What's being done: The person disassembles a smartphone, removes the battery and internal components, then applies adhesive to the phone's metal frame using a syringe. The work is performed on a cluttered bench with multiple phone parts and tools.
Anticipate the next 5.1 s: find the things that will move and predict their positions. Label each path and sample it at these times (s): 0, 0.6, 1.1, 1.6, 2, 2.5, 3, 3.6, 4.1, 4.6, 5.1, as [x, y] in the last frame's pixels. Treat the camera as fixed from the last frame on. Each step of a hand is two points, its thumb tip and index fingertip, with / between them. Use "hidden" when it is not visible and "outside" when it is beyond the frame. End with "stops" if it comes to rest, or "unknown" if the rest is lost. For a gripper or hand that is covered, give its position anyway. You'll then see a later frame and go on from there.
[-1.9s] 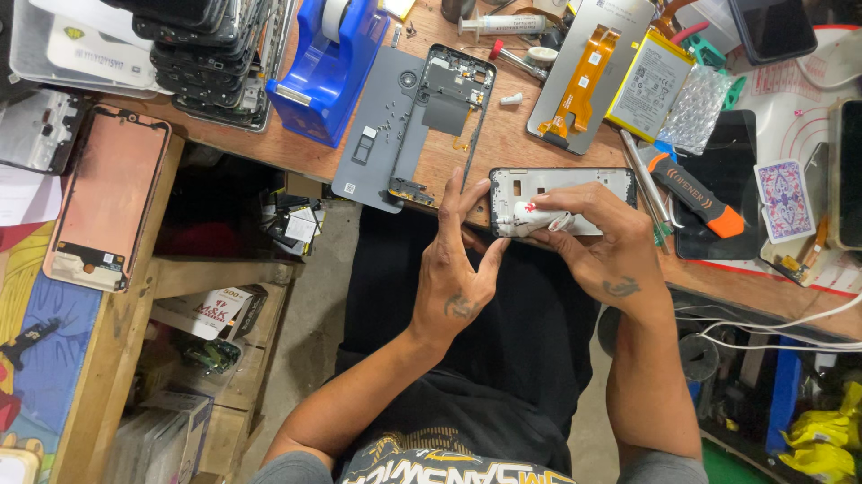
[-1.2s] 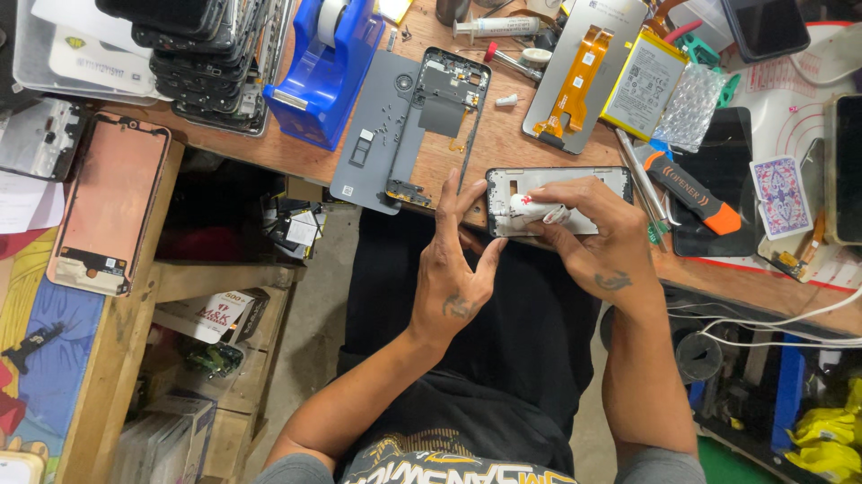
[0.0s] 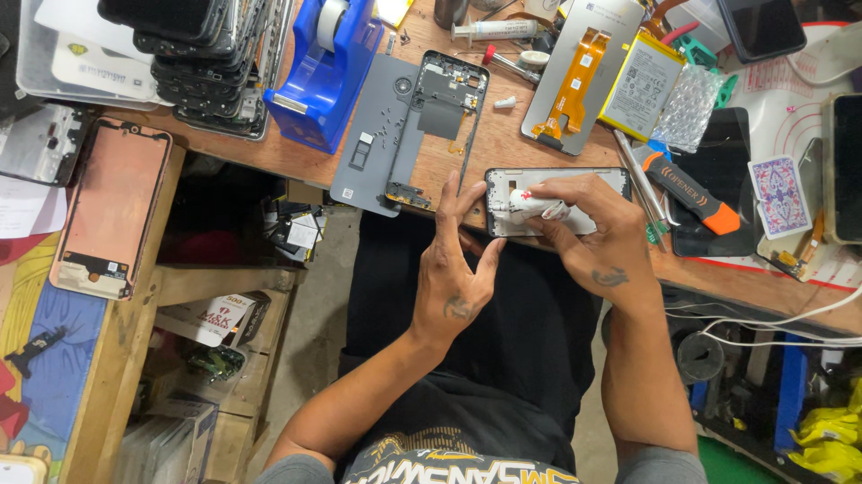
white glue tube: [539, 204] [539, 206] [538, 205] [536, 201] [536, 197] [535, 194] [534, 190] [535, 191] [535, 188] [533, 185] [533, 180]
right hand: [536, 223]/[540, 189] [535, 226]/[538, 189] [536, 222]/[539, 186] [534, 218]/[539, 184] [530, 213]/[537, 178] [529, 212]/[538, 175] [529, 206]/[537, 172] [528, 209]/[537, 172] [526, 205]/[537, 170] [525, 202]/[536, 166] [525, 196]/[537, 160]

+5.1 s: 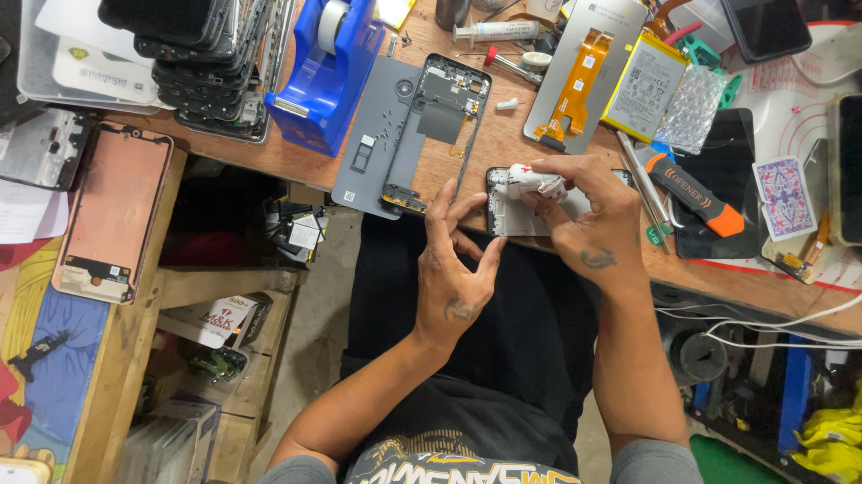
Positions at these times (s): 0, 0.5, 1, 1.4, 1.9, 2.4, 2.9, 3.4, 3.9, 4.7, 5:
white glue tube: [535, 181] [535, 180] [534, 180] [531, 180] [532, 179] [582, 199] [641, 213] [661, 196] [678, 229] [622, 215] [633, 240]
silver phone frame with black rim: [559, 202] [559, 202] [558, 202] [558, 202] [558, 202] [556, 201] [556, 201] [556, 201] [554, 210] [547, 217] [543, 226]
left hand: [502, 244]/[452, 179] [502, 243]/[452, 178] [501, 242]/[451, 179] [500, 244]/[451, 181] [499, 244]/[450, 181] [500, 246]/[451, 181] [498, 275]/[476, 237] [507, 269]/[479, 221] [512, 271]/[473, 216] [529, 292]/[508, 239] [529, 290]/[502, 227]
right hand: [527, 198]/[539, 161] [528, 195]/[539, 159] [528, 194]/[541, 161] [525, 194]/[538, 163] [523, 191]/[540, 161] [571, 214]/[590, 178] [635, 229]/[655, 195] [672, 212]/[675, 177] [693, 242]/[686, 213] [637, 228]/[625, 198] [651, 253]/[631, 217]

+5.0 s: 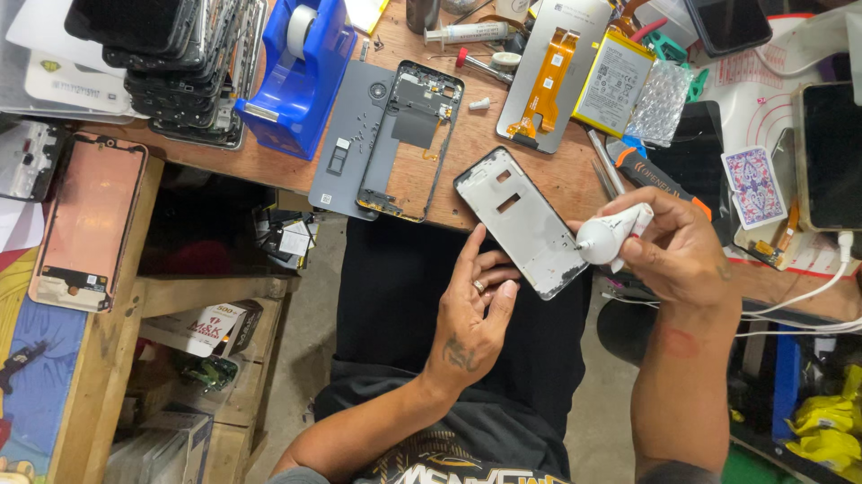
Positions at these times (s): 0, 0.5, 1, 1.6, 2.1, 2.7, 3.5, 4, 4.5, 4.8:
white glue tube: [612, 234] [617, 287] [602, 299] [567, 304] [598, 270] [521, 223] [507, 225] [506, 227] [501, 230] [498, 232]
silver phone frame with black rim: [523, 223] [524, 241] [535, 233] [536, 239] [527, 222] [537, 223] stops
left hand: [512, 286]/[484, 226] [500, 267]/[488, 218] [474, 250]/[491, 230] [456, 253]/[477, 230] [460, 279]/[449, 219] [497, 285]/[458, 210] stops
right hand: [628, 246]/[610, 211] [637, 299]/[617, 265] [619, 314]/[607, 279] [580, 316]/[570, 283] [589, 284]/[617, 255] [511, 242]/[525, 210] [506, 245]/[511, 210] [509, 247]/[510, 213] [500, 247]/[509, 218] [500, 251]/[507, 222]

